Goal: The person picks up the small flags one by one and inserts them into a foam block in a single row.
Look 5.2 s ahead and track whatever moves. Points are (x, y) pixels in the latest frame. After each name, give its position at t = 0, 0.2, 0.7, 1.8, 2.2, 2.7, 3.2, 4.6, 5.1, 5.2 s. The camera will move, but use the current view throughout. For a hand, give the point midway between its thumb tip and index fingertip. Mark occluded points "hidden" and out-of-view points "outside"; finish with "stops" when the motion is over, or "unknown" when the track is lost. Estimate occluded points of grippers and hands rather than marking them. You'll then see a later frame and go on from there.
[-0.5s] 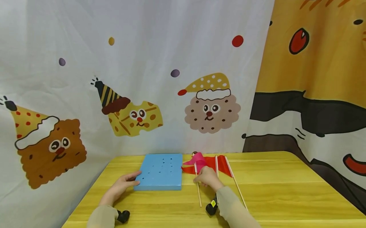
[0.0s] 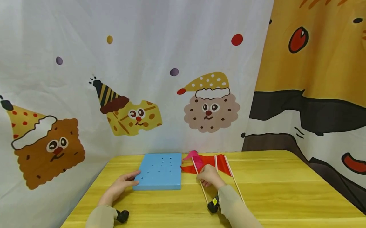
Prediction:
pink flag on wooden stick: (197, 171) (196, 171) (193, 159) (171, 135) (161, 132) (154, 131) (151, 131) (148, 134) stops
right hand: (200, 180) (199, 180) (197, 172) (178, 149) (166, 144) (156, 142) (153, 142) (149, 144) (150, 147) (150, 147)

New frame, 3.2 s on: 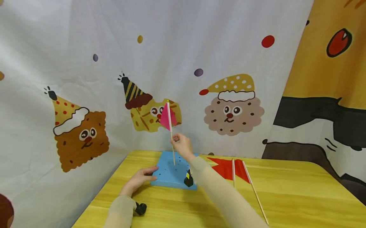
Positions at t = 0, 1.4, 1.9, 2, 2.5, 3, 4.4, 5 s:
right hand: (172, 140) (169, 142) (169, 144) (169, 145) (168, 145) (171, 147) (238, 167) (238, 183)

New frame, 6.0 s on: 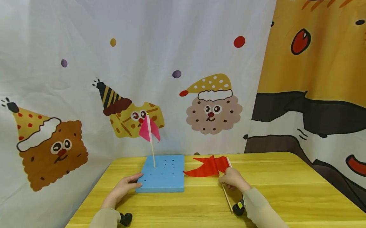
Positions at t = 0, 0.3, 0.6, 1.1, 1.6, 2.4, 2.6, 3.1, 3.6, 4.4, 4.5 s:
red flag on wooden stick: (218, 172) (219, 171) (221, 171) (220, 171) (219, 165) (214, 151) (212, 148) (203, 141) (192, 136) (174, 131) (171, 131)
right hand: (225, 183) (224, 180) (224, 177) (222, 174) (220, 167) (215, 153) (213, 149) (205, 143) (193, 140) (174, 135) (171, 136)

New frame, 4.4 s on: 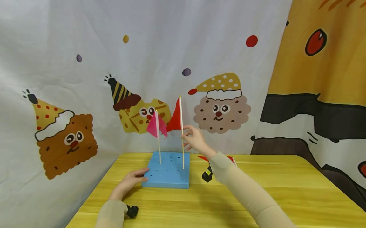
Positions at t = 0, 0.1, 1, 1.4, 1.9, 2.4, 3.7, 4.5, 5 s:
red flag on wooden stick: (181, 129) (178, 129) (166, 130) (166, 128) (167, 129) (167, 131) (167, 134) stops
right hand: (182, 133) (179, 133) (167, 134) (166, 134) (167, 135) (168, 136) (168, 140) (173, 140) (202, 146)

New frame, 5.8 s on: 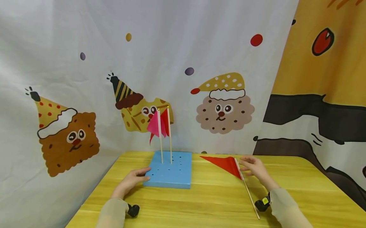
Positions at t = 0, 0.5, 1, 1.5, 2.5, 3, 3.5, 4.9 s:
red flag on wooden stick: (240, 175) (240, 175) (240, 175) (245, 174) (248, 172) (249, 171) (249, 170) (245, 148)
right hand: (241, 160) (247, 169) (248, 181) (248, 186) (249, 179) (248, 176) (247, 175) (241, 153)

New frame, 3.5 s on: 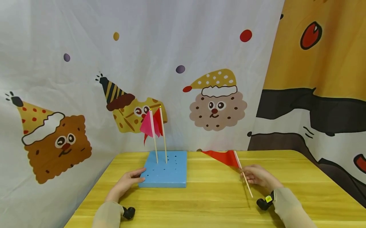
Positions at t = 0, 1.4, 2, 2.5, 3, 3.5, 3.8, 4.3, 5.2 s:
red flag on wooden stick: (240, 167) (234, 147) (221, 143) (206, 137) (189, 131) (180, 129) (177, 128) stops
right hand: (242, 171) (235, 150) (222, 147) (207, 141) (190, 134) (181, 134) (177, 133) stops

